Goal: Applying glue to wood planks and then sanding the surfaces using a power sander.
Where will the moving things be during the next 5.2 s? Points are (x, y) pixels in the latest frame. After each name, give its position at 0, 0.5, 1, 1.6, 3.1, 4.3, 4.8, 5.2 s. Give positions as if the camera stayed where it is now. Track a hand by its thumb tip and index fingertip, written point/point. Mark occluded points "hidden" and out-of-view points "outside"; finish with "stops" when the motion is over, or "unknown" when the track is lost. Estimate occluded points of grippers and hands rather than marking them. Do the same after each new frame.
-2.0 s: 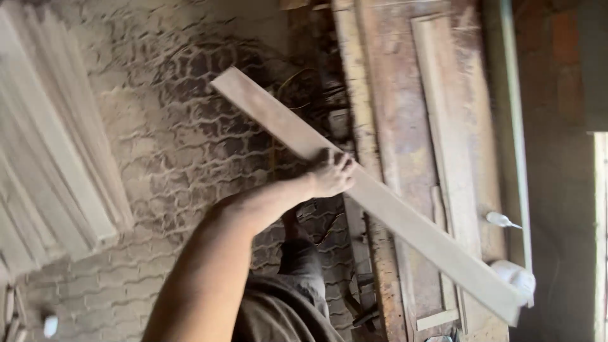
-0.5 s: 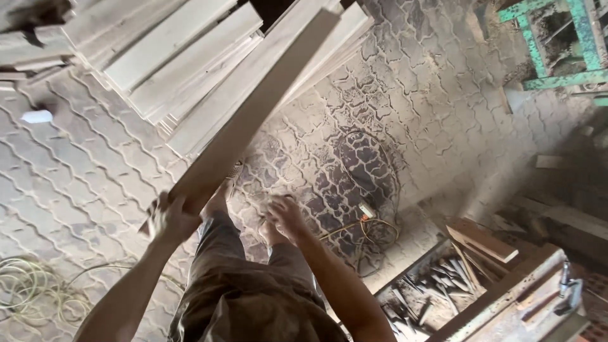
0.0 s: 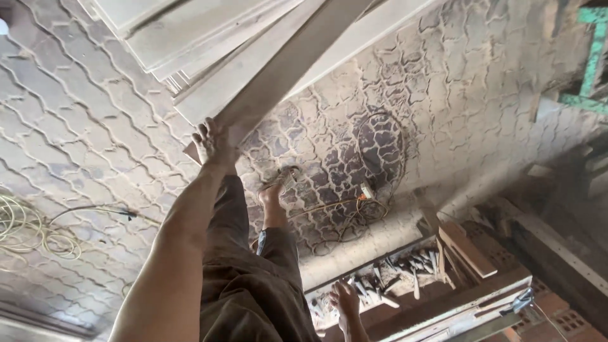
plain wooden plank: (283, 65) (300, 85) hidden hidden hidden hidden hidden hidden
grooved wooden plank: outside outside outside outside outside outside (379, 312) (372, 327)
left hand: (239, 152)/(225, 125) (217, 165)/(201, 147) (301, 172)/(296, 148) outside outside outside/(396, 341) (430, 293)/(424, 285) (406, 328)/(408, 323)
right hand: (336, 282)/(338, 279) (306, 258)/(307, 247) (287, 303)/(286, 297) (300, 319)/(295, 312) outside outside outside outside

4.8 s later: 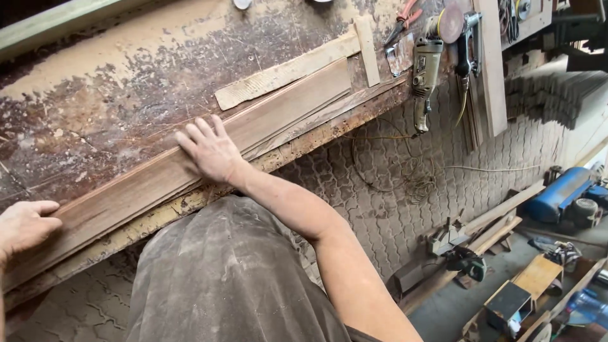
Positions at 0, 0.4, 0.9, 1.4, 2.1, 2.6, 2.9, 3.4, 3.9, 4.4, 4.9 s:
grooved wooden plank: (171, 176) (186, 159) (187, 159) (216, 142) stops
power sander with yellow disc: (427, 72) (427, 72) (427, 72) (429, 58) (380, 112) (285, 163) (309, 144) (344, 114) (335, 114) (261, 154) (365, 108)
left hand: (60, 222)/(64, 208) (112, 175)/(101, 175) (149, 200)/(127, 186) (258, 184)/(241, 176) (384, 161)/(371, 143) (314, 194)/(293, 188) (330, 159)/(309, 163) (360, 132)/(340, 137) (343, 137)/(317, 144) (276, 167)/(275, 176) (370, 130)/(345, 136)
right hand: (192, 157)/(177, 136) (237, 148)/(225, 111) (246, 154)/(240, 123) (416, 79)/(442, 69) (389, 124)/(371, 113) (294, 175)/(279, 161) (315, 148)/(299, 139) (355, 121)/(339, 115) (337, 124)/(324, 124) (263, 161)/(257, 156) (367, 116)/(353, 115)

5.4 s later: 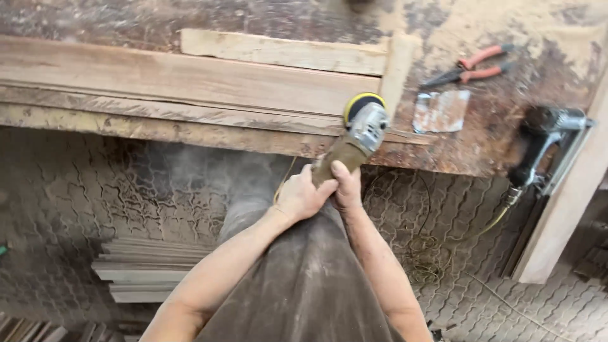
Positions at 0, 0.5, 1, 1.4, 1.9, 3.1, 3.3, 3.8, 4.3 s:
power sander with yellow disc: (346, 154) (189, 142) (278, 153) (312, 147) (111, 127) (264, 119) (152, 105) outside outside
left hand: (331, 182)/(309, 172) (197, 172)/(198, 168) (274, 182)/(263, 173) (297, 178)/(276, 167) (107, 163)/(109, 157) (237, 147)/(227, 139) (134, 140)/(138, 137) outside outside
right hand: (331, 164)/(326, 152) (178, 159)/(186, 140) (267, 166)/(269, 155) (300, 157)/(299, 145) (87, 144)/(99, 135) (264, 127)/(252, 123) (149, 121)/(157, 112) outside outside

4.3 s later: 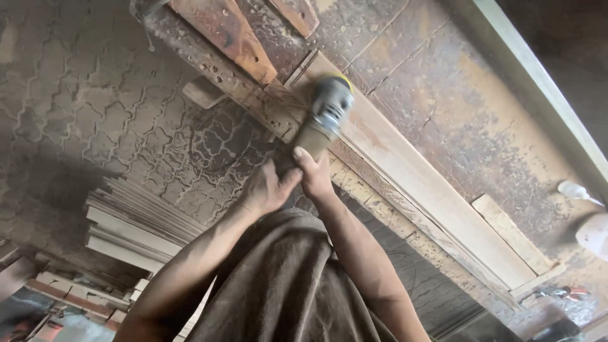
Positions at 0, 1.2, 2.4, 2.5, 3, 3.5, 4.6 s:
power sander with yellow disc: (313, 139) (340, 176) (303, 149) (291, 136) (296, 152) (289, 150) (313, 145)
left hand: (300, 169)/(286, 163) (321, 203)/(303, 189) (296, 179)/(287, 173) (288, 173)/(281, 172) (290, 185)/(282, 185) (287, 184)/(281, 187) (306, 178)/(305, 182)
right hand: (303, 151)/(296, 143) (328, 185)/(322, 173) (288, 163)/(290, 148) (279, 152)/(283, 136) (282, 166)/(285, 153) (280, 168)/(285, 147) (305, 169)/(299, 162)

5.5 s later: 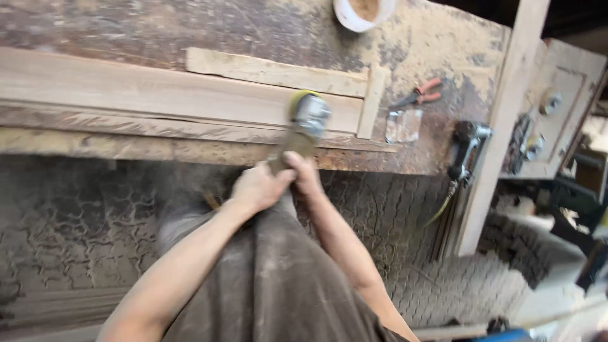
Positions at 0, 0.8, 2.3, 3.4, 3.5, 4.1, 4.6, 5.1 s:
grooved wooden plank: (161, 95) (166, 78) (243, 120) (243, 120) (243, 120) (244, 120) (245, 130) (241, 131)
power sander with yellow disc: (296, 144) outside (33, 325) outside outside outside outside outside
left hand: (292, 173)/(272, 174) (7, 309)/outside (32, 322)/(10, 332) outside outside outside outside outside
right hand: (291, 156)/(283, 151) (132, 91)/(154, 59) (130, 283)/(117, 236) (16, 299)/outside (19, 283)/(6, 249) (108, 169)/(67, 121) (125, 169)/(68, 146) (124, 172)/(63, 147)

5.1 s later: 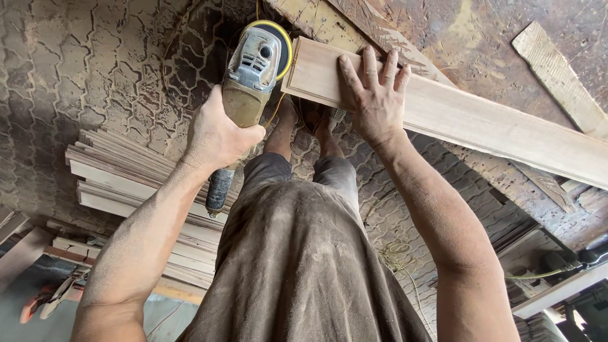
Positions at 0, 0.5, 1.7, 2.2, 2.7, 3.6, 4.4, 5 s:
grooved wooden plank: (456, 116) (452, 116) (444, 115) (443, 115) (435, 115) (433, 113) (432, 113) (458, 116)
power sander with yellow disc: (243, 106) (244, 108) (255, 120) (260, 123) (254, 107) (248, 114) (247, 117) (240, 144)
left hand: (257, 128)/(233, 95) (257, 130)/(236, 97) (250, 112)/(273, 120) (257, 116)/(278, 124) (274, 125)/(254, 88) (268, 134)/(245, 102) (266, 135)/(243, 104) (256, 161)/(230, 132)
right hand: (358, 105)/(342, 56) (354, 105)/(342, 56) (354, 99)/(343, 57) (350, 100)/(342, 55) (352, 99)/(343, 55) (350, 105)/(343, 57) (350, 104)/(342, 58) (351, 95)/(352, 53)

